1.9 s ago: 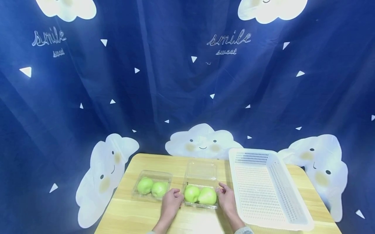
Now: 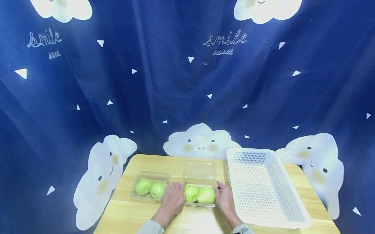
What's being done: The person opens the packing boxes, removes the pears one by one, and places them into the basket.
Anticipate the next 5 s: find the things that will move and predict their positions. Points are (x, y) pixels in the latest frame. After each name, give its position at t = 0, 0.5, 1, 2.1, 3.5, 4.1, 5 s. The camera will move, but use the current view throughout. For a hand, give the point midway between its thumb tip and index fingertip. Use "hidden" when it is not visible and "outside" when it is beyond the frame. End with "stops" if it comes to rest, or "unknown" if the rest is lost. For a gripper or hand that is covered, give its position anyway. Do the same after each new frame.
green pear: (206, 196) (206, 196) (206, 196) (203, 196) (204, 194) (205, 190) (208, 179)
right hand: (216, 186) (213, 185) (208, 191) (205, 197) (203, 195) (203, 190) (208, 181)

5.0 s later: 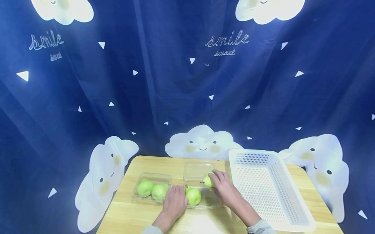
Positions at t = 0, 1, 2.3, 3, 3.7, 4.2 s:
green pear: (210, 181) (225, 173) (250, 167) (249, 165) (247, 169) (246, 169)
right hand: (210, 183) (225, 175) (252, 168) (251, 166) (250, 170) (249, 170)

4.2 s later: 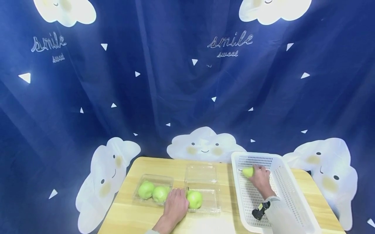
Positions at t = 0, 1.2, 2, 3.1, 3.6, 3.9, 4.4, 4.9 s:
right hand: (253, 173) (244, 166) (215, 177) (199, 193) (196, 197) (195, 198) stops

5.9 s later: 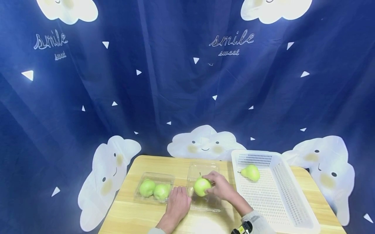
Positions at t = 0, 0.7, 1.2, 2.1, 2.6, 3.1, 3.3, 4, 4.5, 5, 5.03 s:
green pear: (202, 187) (220, 171) (237, 166) (255, 167) (261, 170) (267, 174) (267, 175) (265, 178) stops
right hand: (203, 186) (221, 170) (239, 166) (258, 166) (265, 169) (272, 173) (272, 174) (270, 177) (271, 176) stops

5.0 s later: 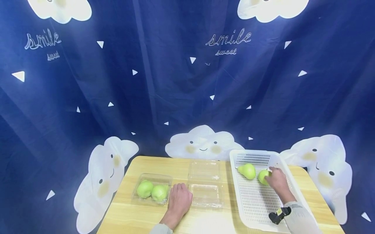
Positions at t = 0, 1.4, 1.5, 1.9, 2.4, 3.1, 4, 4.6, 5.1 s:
left hand: (185, 194) (181, 191) (181, 190) (181, 186) (172, 184) (155, 185) (132, 181) (131, 187) (133, 192)
right hand: (270, 174) (227, 167) (224, 168) (210, 169) (196, 177) (180, 184) (173, 190) (170, 194) (169, 199)

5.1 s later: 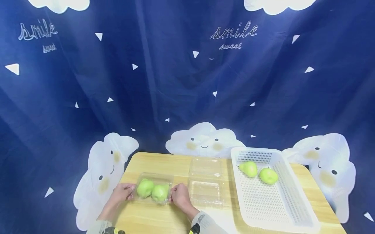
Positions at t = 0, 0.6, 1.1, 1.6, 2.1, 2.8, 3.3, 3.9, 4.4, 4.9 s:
open clear plastic clamshell box: (206, 181) (206, 181) (206, 181) (206, 181) (206, 181) (206, 181) (206, 181) (206, 181) (206, 181) (188, 183)
closed clear plastic box of two pears: (153, 189) (156, 203) (165, 212) (170, 219) (175, 227) (188, 220) (193, 212) (193, 215) (189, 221) (194, 225)
left hand: (133, 189) (136, 206) (143, 217) (147, 223) (152, 230) (166, 220) (173, 212) (171, 215) (166, 223) (172, 224)
right hand: (169, 196) (174, 209) (183, 215) (190, 224) outside (208, 226) (213, 216) (213, 220) (222, 199) (203, 191)

